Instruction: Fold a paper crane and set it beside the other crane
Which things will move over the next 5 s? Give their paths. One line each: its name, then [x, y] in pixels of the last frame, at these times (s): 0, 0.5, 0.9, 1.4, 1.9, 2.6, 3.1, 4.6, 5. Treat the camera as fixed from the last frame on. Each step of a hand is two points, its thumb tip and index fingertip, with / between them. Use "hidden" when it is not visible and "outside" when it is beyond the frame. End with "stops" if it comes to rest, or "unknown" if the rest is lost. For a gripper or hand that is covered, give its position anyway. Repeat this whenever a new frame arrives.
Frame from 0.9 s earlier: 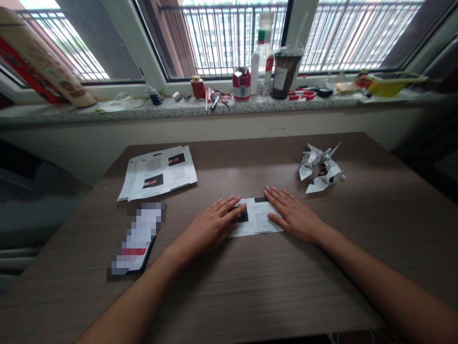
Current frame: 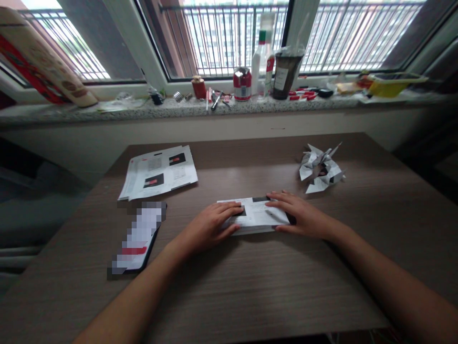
printed white paper sheet: [253, 215] [253, 214] [254, 212] [255, 206] [255, 204] [255, 205] [254, 204] [242, 196] [242, 196]
left hand: [238, 227]/[246, 213] [236, 227]/[239, 209] [223, 204]/[217, 200] [224, 203]/[216, 191] [227, 204]/[222, 205] [236, 219]/[243, 202] [240, 224]/[254, 211] [240, 229]/[249, 210] [240, 228]/[249, 211]
right hand: [278, 228]/[266, 206] [280, 208]/[271, 206] [280, 199]/[275, 200] [277, 196]/[279, 174] [277, 196]/[277, 176] [276, 198]/[265, 186] [274, 200]/[264, 194] [272, 219]/[263, 216] [272, 221]/[262, 214]

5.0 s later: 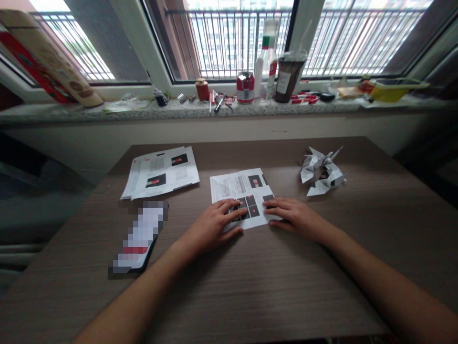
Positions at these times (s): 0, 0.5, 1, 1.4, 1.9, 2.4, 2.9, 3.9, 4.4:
printed white paper sheet: [243, 198] [244, 198] [243, 198] [245, 200] [245, 201] [250, 201] [248, 199] [251, 208] [252, 212]
left hand: [241, 229]/[250, 212] [240, 223]/[248, 212] [231, 227]/[248, 214] [228, 223]/[245, 216] [224, 222]/[236, 213] [227, 208]/[229, 208] [228, 204]/[224, 179] [231, 215]/[235, 203] [237, 220]/[240, 207]
right hand: [273, 223]/[263, 215] [273, 224]/[263, 213] [277, 217]/[268, 215] [279, 227]/[266, 210] [280, 213]/[270, 213] [278, 201]/[276, 203] [273, 197]/[274, 193] [274, 205]/[268, 201] [255, 204]/[256, 196]

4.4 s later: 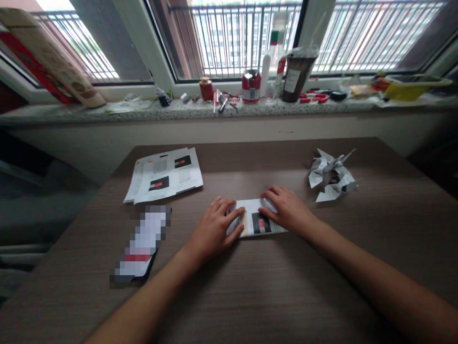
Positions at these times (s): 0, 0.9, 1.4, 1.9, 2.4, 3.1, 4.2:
printed white paper sheet: [258, 218] [259, 217] [257, 216] [256, 218] [254, 221] [263, 227] [256, 223]
left hand: [242, 226]/[246, 212] [229, 209]/[230, 205] [229, 206]/[228, 204] [228, 206]/[228, 206] [229, 209]/[229, 206] [233, 210]/[233, 206] [224, 205]/[225, 202]
right hand: [261, 209]/[262, 200] [267, 205]/[266, 201] [264, 204]/[265, 200] [260, 207]/[261, 202] [260, 210]/[260, 205] [258, 210]/[258, 213] [282, 211]/[277, 206]

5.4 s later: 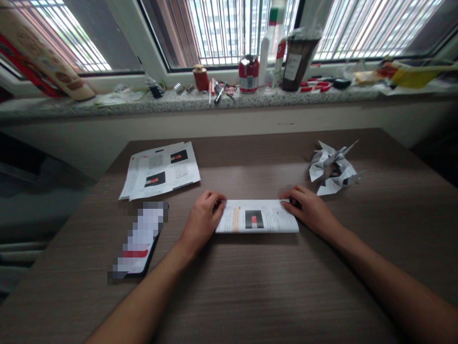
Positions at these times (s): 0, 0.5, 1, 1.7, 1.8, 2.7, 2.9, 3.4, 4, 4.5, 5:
left hand: [224, 203]/[228, 204] [222, 203]/[224, 201] [223, 204]/[225, 205] [240, 228]/[245, 210] [248, 235]/[247, 213] [244, 224]/[249, 208] [244, 224]/[250, 208] [245, 225]/[249, 207] [245, 226]/[249, 208] [245, 229]/[249, 207] [242, 228]/[246, 205]
right hand: [285, 203]/[282, 201] [285, 203]/[283, 203] [285, 203]/[281, 205] [284, 202]/[282, 206] [284, 202]/[282, 206] [284, 203]/[282, 205] [284, 202]/[282, 205] [254, 224]/[251, 204] [253, 228]/[251, 204] stops

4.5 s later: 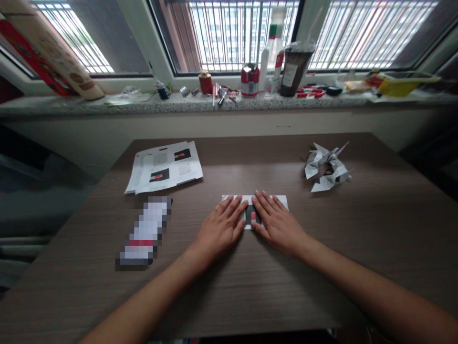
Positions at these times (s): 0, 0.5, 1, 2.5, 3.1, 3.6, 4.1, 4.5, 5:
printed white paper sheet: [255, 212] [254, 212] [254, 211] [250, 200] stops
left hand: [245, 222]/[248, 203] [241, 222]/[246, 200] [234, 225]/[240, 204] [261, 252]/[270, 230] [262, 251]/[270, 231] [263, 252]/[271, 229] [259, 244]/[263, 229] [254, 239]/[263, 228] [252, 239]/[263, 228]
right hand: [251, 224]/[250, 199] [252, 224]/[250, 198] [252, 224]/[249, 198] [265, 200]/[265, 203] [264, 171]/[264, 174] [263, 176]/[264, 176] [267, 201]/[268, 202] [271, 226]/[272, 226] [272, 224]/[274, 226]

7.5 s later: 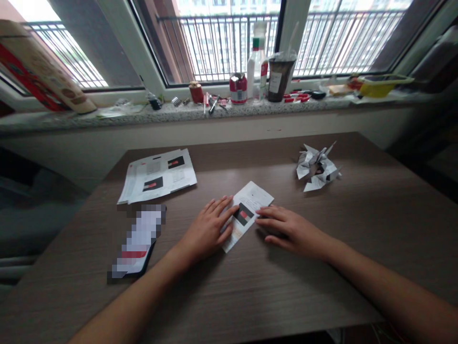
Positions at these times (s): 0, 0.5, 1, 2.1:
left hand: [232, 226]/[239, 209] [240, 229]/[249, 215] [242, 233]/[246, 220] [233, 209]/[239, 209]
right hand: [268, 239]/[255, 224] [269, 230]/[257, 219] [271, 227]/[263, 221] [265, 219]/[264, 219]

